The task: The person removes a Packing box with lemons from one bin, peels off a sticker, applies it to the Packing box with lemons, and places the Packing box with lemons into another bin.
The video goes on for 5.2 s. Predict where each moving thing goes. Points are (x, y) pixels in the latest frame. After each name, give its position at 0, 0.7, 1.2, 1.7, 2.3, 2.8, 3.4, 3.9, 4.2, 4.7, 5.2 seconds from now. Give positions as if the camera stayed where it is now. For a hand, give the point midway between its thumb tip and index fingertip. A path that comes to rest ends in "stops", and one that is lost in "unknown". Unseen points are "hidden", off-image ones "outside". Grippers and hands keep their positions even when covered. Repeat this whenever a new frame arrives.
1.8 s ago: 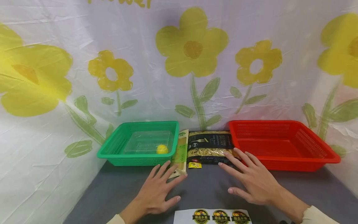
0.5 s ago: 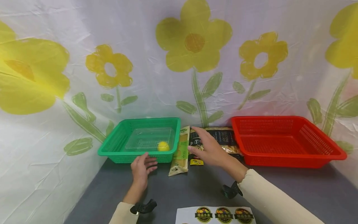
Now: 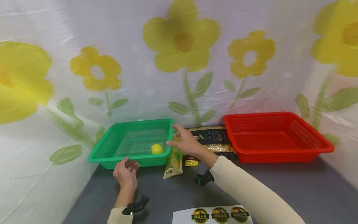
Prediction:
clear plastic box with a lemon: (142, 143) (142, 143) (140, 143) (135, 143) (128, 143) (128, 137) (148, 131) (173, 136) (190, 144) (206, 163) (212, 173)
left hand: (124, 157) (111, 159) stops
right hand: (165, 132) (151, 133) (151, 139) (151, 139) (149, 139) (149, 135) (173, 125) (200, 131) (215, 138) (230, 157) (233, 167)

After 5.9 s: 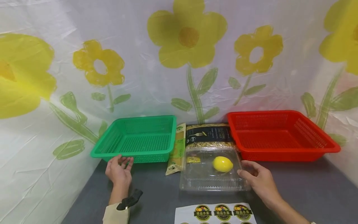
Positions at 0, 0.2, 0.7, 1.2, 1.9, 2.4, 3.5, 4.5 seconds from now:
round black and gold sticker: (202, 213) (202, 213) (202, 213) (202, 213) (202, 213) (203, 212) (202, 214) (207, 193)
left hand: (116, 154) (121, 158) (146, 168) (178, 203) (188, 216) (188, 214) (188, 214) (195, 194)
right hand: (233, 165) (236, 163) (227, 170) (203, 198) (198, 208) (198, 208) (202, 208) (204, 186)

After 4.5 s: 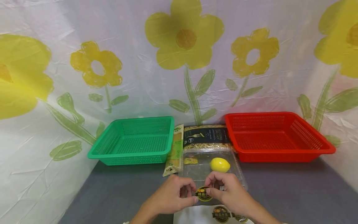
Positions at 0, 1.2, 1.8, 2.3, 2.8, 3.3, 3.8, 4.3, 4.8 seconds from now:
round black and gold sticker: (204, 194) (208, 162) (208, 163) (207, 163) (208, 162) stops
left hand: (192, 195) (199, 162) (198, 162) (198, 164) (196, 163) (179, 158) (181, 161) stops
right hand: (201, 187) (207, 158) (207, 159) (204, 160) (205, 154) (236, 133) (283, 134) (305, 147) (304, 149)

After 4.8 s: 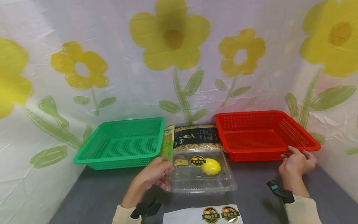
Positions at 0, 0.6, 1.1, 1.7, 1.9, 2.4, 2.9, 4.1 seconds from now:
clear plastic box with a lemon: (201, 170) (197, 152) (219, 130) (251, 128) (255, 130) (252, 136) stops
round black and gold sticker: (197, 161) (192, 142) (215, 120) (249, 118) (255, 121) (253, 130) (252, 131) (252, 133)
left hand: (169, 163) (161, 147) (187, 127) (223, 125) (229, 125) (227, 131) (225, 134) (215, 148)

